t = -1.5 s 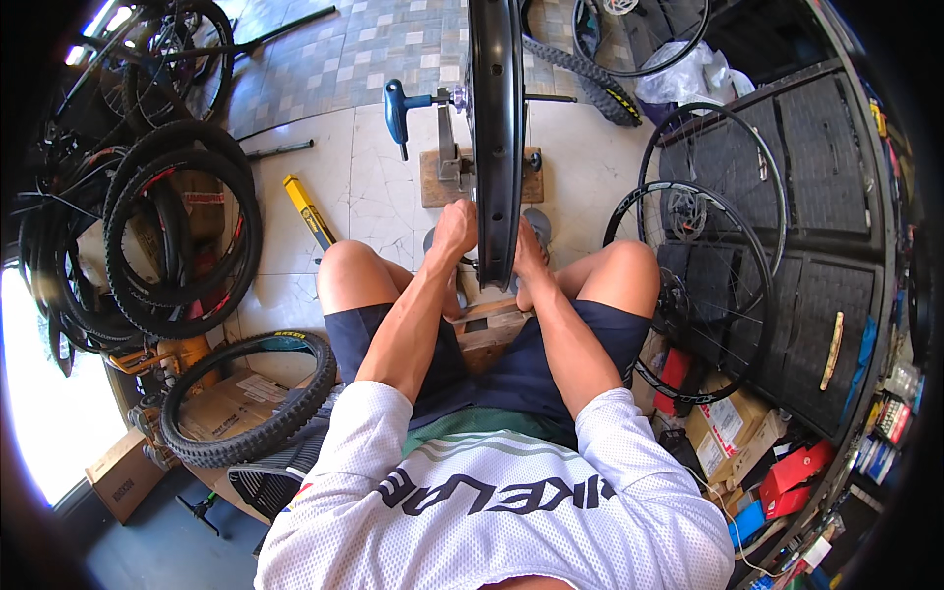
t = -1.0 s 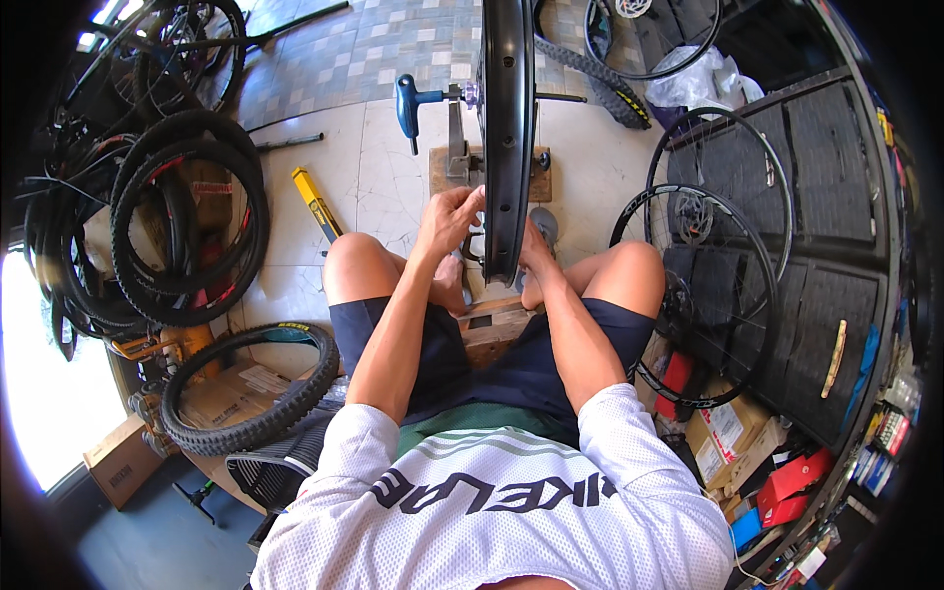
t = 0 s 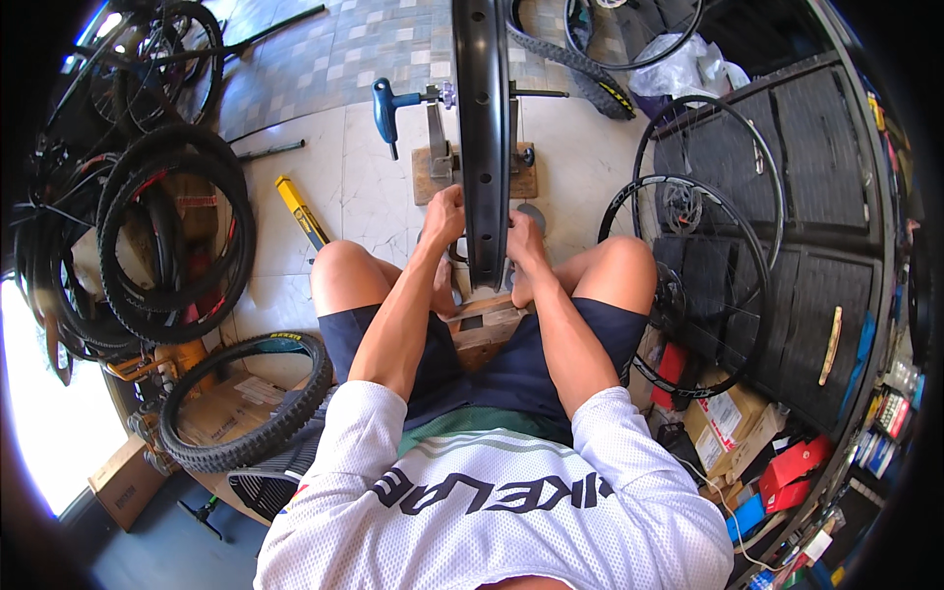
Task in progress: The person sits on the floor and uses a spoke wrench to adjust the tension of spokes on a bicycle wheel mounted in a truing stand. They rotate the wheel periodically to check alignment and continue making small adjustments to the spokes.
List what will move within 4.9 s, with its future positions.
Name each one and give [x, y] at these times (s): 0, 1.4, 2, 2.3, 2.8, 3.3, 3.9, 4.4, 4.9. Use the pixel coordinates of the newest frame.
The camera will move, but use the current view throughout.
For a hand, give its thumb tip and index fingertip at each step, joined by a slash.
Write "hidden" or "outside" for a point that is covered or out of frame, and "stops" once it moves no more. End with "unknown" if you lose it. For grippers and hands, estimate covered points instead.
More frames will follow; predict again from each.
black bicycle wheel with purple hub: [482, 121] [501, 123] [470, 120] [481, 120] [506, 123] [481, 124] [480, 120] [496, 120] [501, 121]
left hand: [474, 203]/[470, 200] [478, 221]/[477, 223] [479, 200]/[477, 213] [484, 206]/[480, 209] [481, 200]/[479, 196] [481, 207]/[476, 201] [481, 223]/[475, 221] [484, 215]/[478, 218] [472, 188]/[477, 194]
right hand: [493, 219]/[498, 222] [494, 228]/[491, 221] [496, 214]/[501, 213] [505, 213]/[509, 213] [503, 218]/[509, 217] [497, 224]/[504, 224] [489, 234]/[493, 229] [486, 237]/[496, 222] [483, 229]/[485, 228]

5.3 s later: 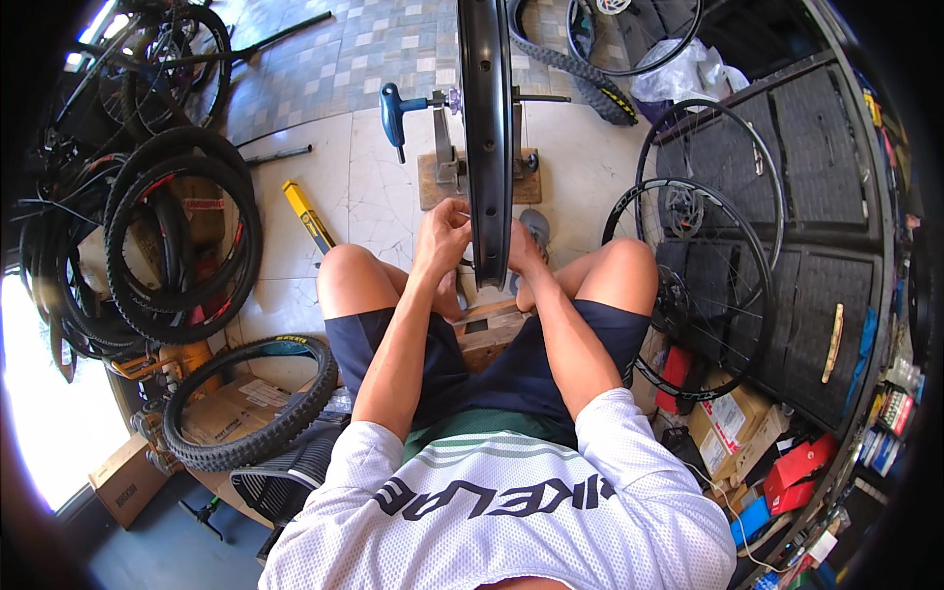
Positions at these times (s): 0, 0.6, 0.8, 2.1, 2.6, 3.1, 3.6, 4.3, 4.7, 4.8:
left hand: [480, 220]/[474, 213] [478, 205]/[473, 208] [479, 196]/[474, 196] [459, 166]/[450, 164] [475, 181]/[473, 206] [437, 136]/[448, 151] [452, 185]/[458, 200] [450, 194]/[456, 208] stops
right hand: [481, 232]/[484, 226] [522, 207]/[523, 197] [526, 208]/[526, 194] [522, 219]/[513, 210] stops

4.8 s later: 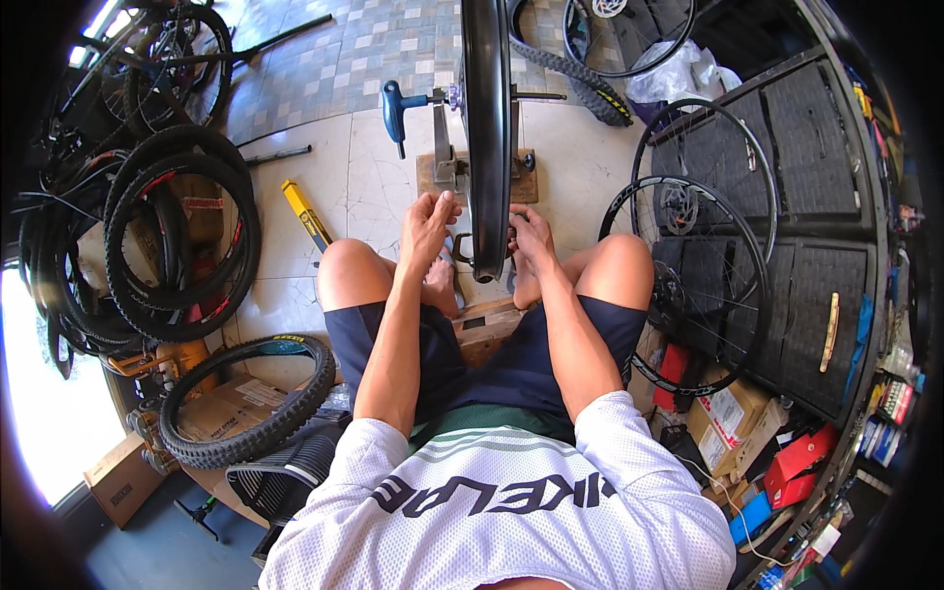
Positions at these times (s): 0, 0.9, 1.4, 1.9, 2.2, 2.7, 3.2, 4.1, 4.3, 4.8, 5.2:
left hand: [447, 192]/[453, 206] [469, 168]/[475, 192] [448, 165]/[459, 187] [448, 144]/[464, 167] [430, 155]/[446, 166] [455, 154]/[469, 187] [443, 160]/[456, 179] [447, 186]/[456, 203] [446, 191]/[455, 207] [448, 189]/[456, 205] [459, 193]/[457, 202]

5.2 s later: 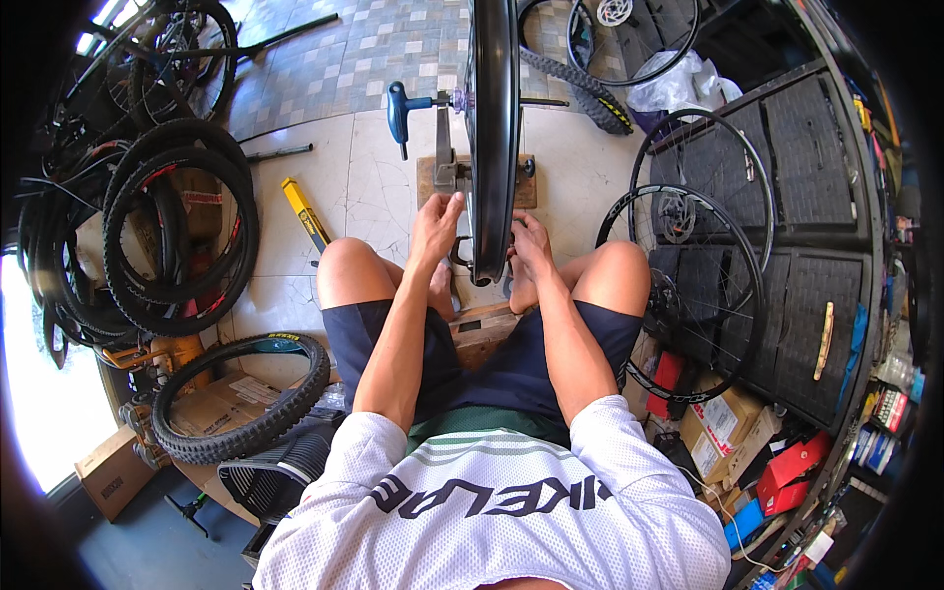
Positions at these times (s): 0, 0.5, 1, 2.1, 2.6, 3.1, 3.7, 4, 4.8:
black bicycle wheel with purple hub: [494, 124] [499, 125] [496, 127] [497, 127] [496, 126] [493, 129] [461, 115] [471, 110] [486, 107]
small spoke wrench: [519, 224] [522, 226] [520, 225] [520, 227] [519, 227] [516, 227] [496, 234] [497, 235] hidden
left hand: [462, 196]/[460, 205] [486, 157]/[478, 167] [483, 198]/[481, 191] [468, 161]/[478, 185] [473, 192]/[476, 194] [473, 185]/[473, 185] [480, 209]/[474, 213] [470, 220]/[470, 221] [488, 222]/[475, 224]
right hand: [512, 224]/[505, 216] [514, 224]/[508, 215] [512, 223]/[506, 216] [512, 226]/[507, 217] [511, 226]/[506, 218] [509, 224]/[508, 219] [487, 236]/[496, 239] [478, 235]/[484, 232] [482, 238]/[495, 230]

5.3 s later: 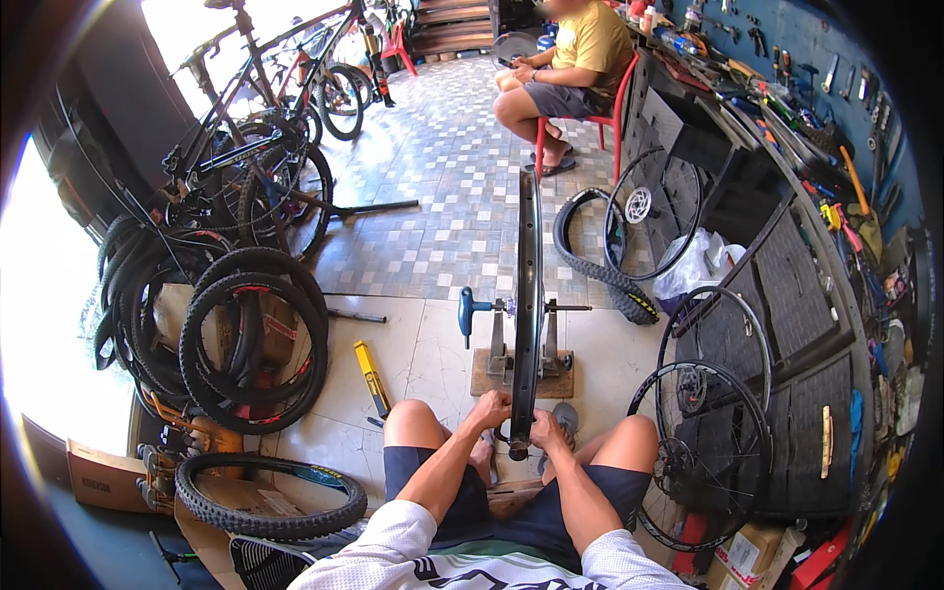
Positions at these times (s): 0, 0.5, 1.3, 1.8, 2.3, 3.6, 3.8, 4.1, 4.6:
black bicycle wheel with purple hub: [528, 310] [529, 311] [540, 306] [525, 312] [516, 308] [537, 324] stops
left hand: [513, 409]/[507, 406] [524, 401]/[513, 402] [524, 384]/[525, 380] [521, 391]/[522, 388] [518, 399]/[520, 399] [518, 408]/[512, 407] [520, 406]/[516, 409] [521, 402]/[514, 407] [504, 338]/[507, 337]
right hand: [515, 418]/[521, 415] [517, 415]/[526, 412] [533, 404]/[530, 408] [535, 407]/[536, 411] [528, 411]/[533, 414] stops

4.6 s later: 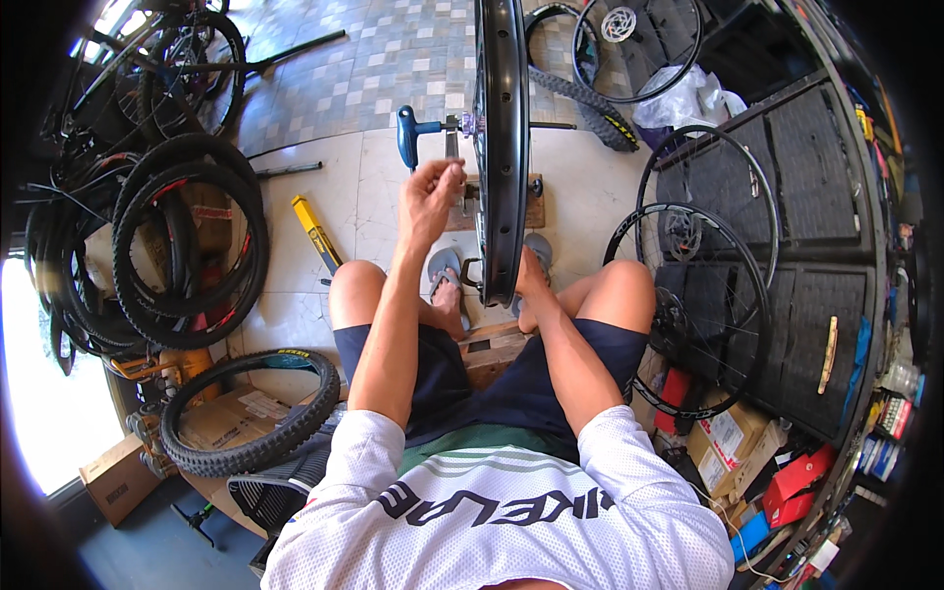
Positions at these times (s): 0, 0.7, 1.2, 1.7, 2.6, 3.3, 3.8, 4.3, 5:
black bicycle wheel with purple hub: [503, 145] [501, 147] [500, 146] [502, 144] [481, 145] [449, 133] [462, 145] [507, 146] [495, 145]
small spoke wrench: hidden [528, 229] [530, 234] [529, 235] [507, 246] [498, 250] [499, 254] hidden hidden
left hand: [456, 167]/[459, 164] [488, 171]/[483, 163] [486, 235]/[483, 242] [484, 234]/[479, 232] [484, 220]/[483, 230] [488, 242]/[483, 241] [485, 248]/[482, 244] [491, 248]/[483, 252] [478, 212]/[472, 195]
right hand: [488, 255]/[492, 249] [523, 229]/[520, 222] [518, 236]/[520, 225] [521, 236]/[519, 225] [506, 245]/[508, 242] [487, 255]/[497, 256] [489, 258]/[496, 255] [490, 252]/[505, 250] [487, 261]/[490, 249]

